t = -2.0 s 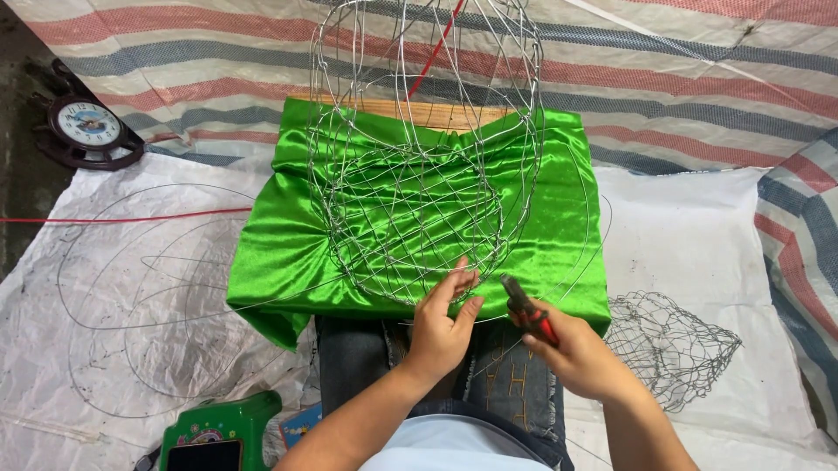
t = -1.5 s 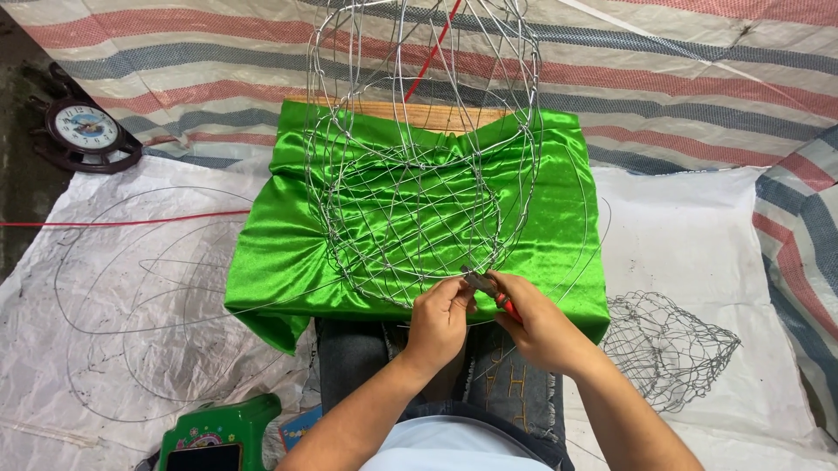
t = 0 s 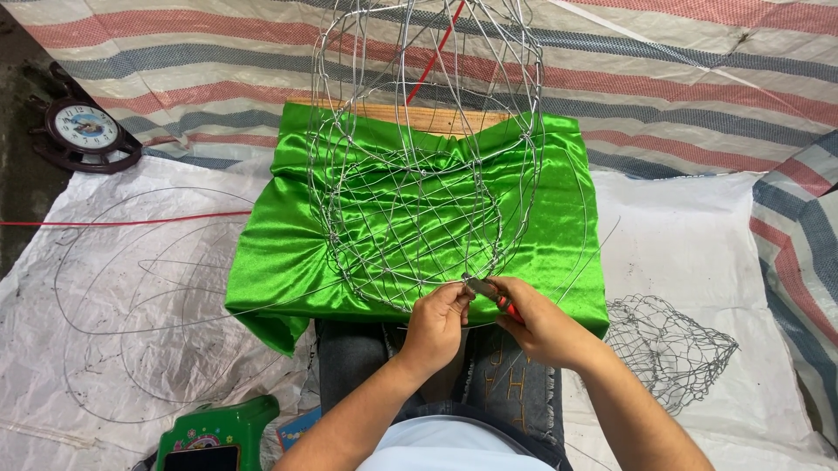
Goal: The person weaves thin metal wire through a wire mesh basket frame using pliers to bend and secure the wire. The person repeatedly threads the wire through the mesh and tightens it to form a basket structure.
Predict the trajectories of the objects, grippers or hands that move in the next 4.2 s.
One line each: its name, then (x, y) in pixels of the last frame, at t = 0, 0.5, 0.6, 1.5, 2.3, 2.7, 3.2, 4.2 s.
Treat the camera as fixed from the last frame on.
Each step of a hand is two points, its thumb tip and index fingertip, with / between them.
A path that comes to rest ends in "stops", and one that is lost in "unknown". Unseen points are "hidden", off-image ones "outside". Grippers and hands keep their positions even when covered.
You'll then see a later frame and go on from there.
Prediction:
left hand: (467, 292)/(475, 304) (461, 290)/(470, 304) (469, 293)/(476, 304) (467, 291)/(477, 305) (463, 298)/(471, 317) (466, 299)/(468, 322) stops
right hand: (494, 318)/(484, 281) (494, 318)/(490, 291) (495, 318)/(487, 288) (487, 319)/(487, 289) (488, 322)/(486, 294) (488, 324)/(487, 298) (488, 325)/(485, 300) (487, 328)/(484, 304)

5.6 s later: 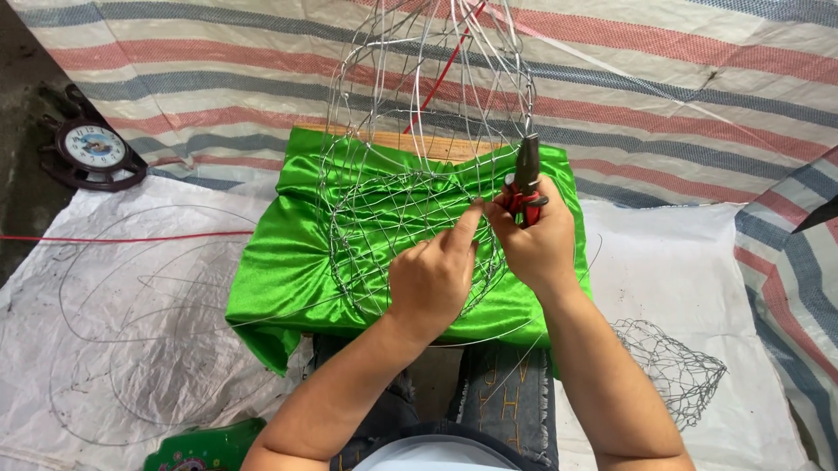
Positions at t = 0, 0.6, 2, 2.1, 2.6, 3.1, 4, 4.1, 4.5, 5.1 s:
red and black pliers: (526, 186) (597, 193) (513, 261) stops
large wire basket frame: (427, 164) (428, 172) (427, 163) (424, 162) (426, 123) (433, 129) (411, 156) (411, 160) stops
left hand: (466, 240)/(478, 198) (441, 264)/(440, 237) (370, 215)/(356, 184) (374, 220)/(357, 185) (381, 219)/(348, 177) (404, 260)/(344, 211) (430, 186)/(413, 150) (428, 186)/(409, 156) (429, 166)/(385, 189) (403, 265)/(387, 241)
right hand: (490, 205)/(506, 192) (571, 197)/(582, 196) (458, 253)/(523, 178) (462, 240)/(511, 181) (520, 179)/(537, 167) (551, 124)/(560, 118) (527, 150)/(535, 140) (468, 173)/(476, 163) (426, 174)/(439, 174) (449, 260)/(452, 247)

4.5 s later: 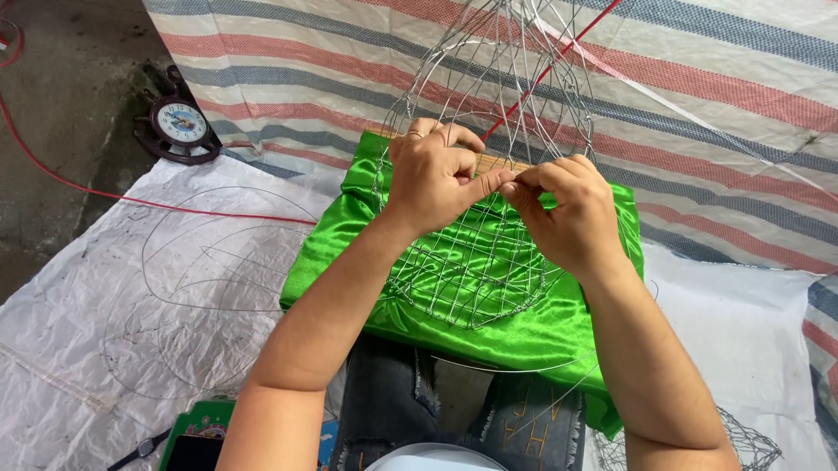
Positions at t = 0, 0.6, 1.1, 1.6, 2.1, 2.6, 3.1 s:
left hand: (509, 177)/(461, 193) (463, 270)/(450, 244) (475, 279)/(436, 293) (467, 269)/(450, 275) (465, 270)/(462, 256) (503, 174)/(479, 170) (483, 161)/(476, 168)
right hand: (503, 185)/(515, 187) (508, 272)/(513, 260) (486, 278)/(501, 298) (492, 287)/(498, 270) (481, 294)/(487, 260) (509, 188)/(542, 145) (507, 180)/(531, 141)

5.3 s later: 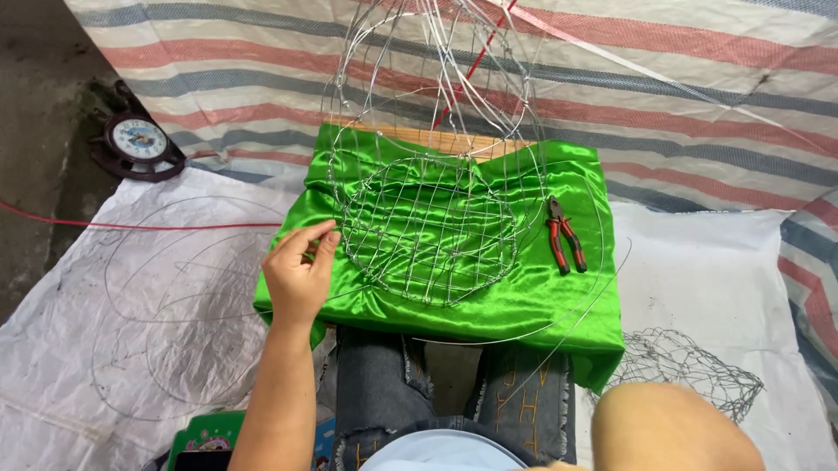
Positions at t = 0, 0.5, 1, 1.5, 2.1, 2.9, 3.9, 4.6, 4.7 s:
large wire basket frame: (435, 154) (435, 154) (435, 154) (435, 154) (435, 154) (404, 142) (413, 165) (405, 154) (404, 155)
thin wire strand: (574, 330) (574, 330) (570, 297) (578, 240) (503, 180) (470, 185) (503, 225) (593, 320) (585, 320)
left hand: (337, 230)/(335, 223) (371, 277)/(367, 264) (419, 321)/(421, 310) (513, 339)/(521, 310) (426, 254)/(424, 226) (430, 258)/(431, 237) (434, 317)/(438, 300) (432, 278)/(439, 266) (432, 276)/(438, 261)

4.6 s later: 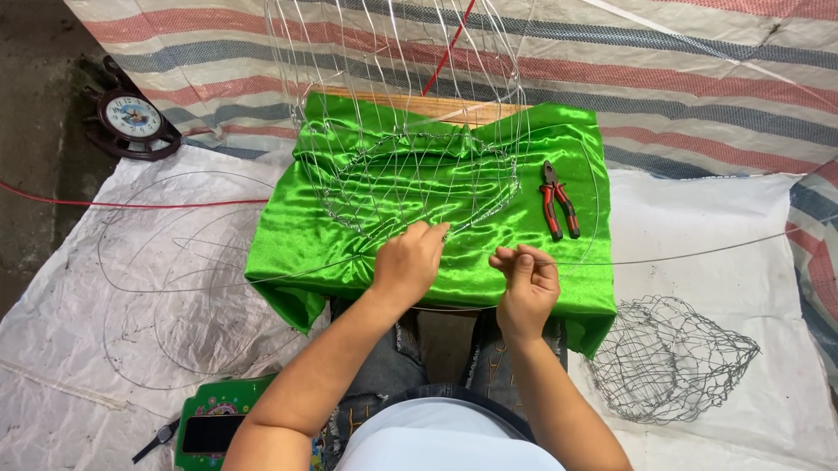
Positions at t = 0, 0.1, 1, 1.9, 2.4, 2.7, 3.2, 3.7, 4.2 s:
thin wire strand: (622, 262) (613, 264) (568, 301) (575, 318) (561, 320) stops
left hand: (441, 245)/(448, 233) (442, 242)/(448, 227) (452, 250)/(436, 241) (449, 251)/(434, 242) (452, 253)/(435, 230) (451, 252)/(435, 241) (450, 256)/(435, 242) stops
right hand: (526, 256)/(519, 248) (527, 253)/(520, 246) (504, 252)/(497, 247) (484, 256)/(487, 257) (464, 257)/(459, 255) (462, 256)/(456, 255) stops

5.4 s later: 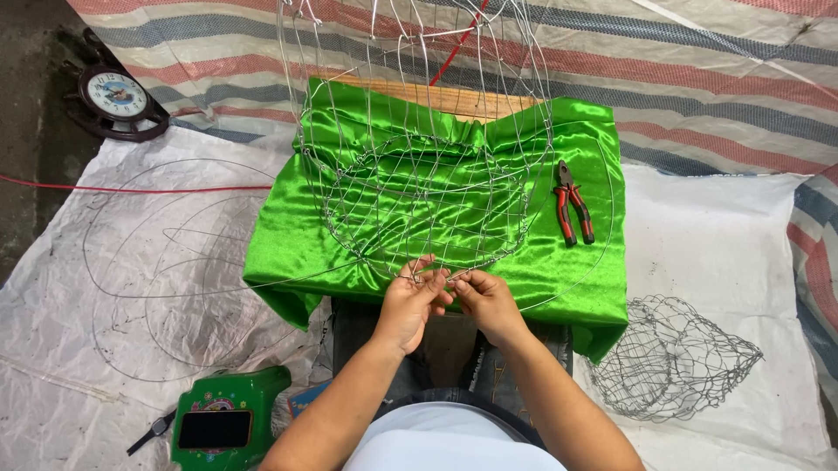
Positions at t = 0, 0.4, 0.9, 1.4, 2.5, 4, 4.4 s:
large wire basket frame: (423, 133) (428, 134) (426, 134) (425, 135) (431, 138) stops
thin wire strand: hidden hidden hidden hidden (599, 341) (531, 402) (525, 406)
left hand: (443, 273)/(437, 261) (450, 266)/(459, 274) (447, 263)/(455, 275) (449, 266)/(461, 276) (466, 275)/(468, 280) (461, 271)/(461, 290) (459, 265)/(466, 285)
right hand: (456, 282)/(451, 284) (461, 276)/(454, 278) (457, 276)/(453, 279) (459, 282)/(455, 289) (490, 287)/(488, 287) (476, 300)/(472, 306) (477, 295)/(468, 292)

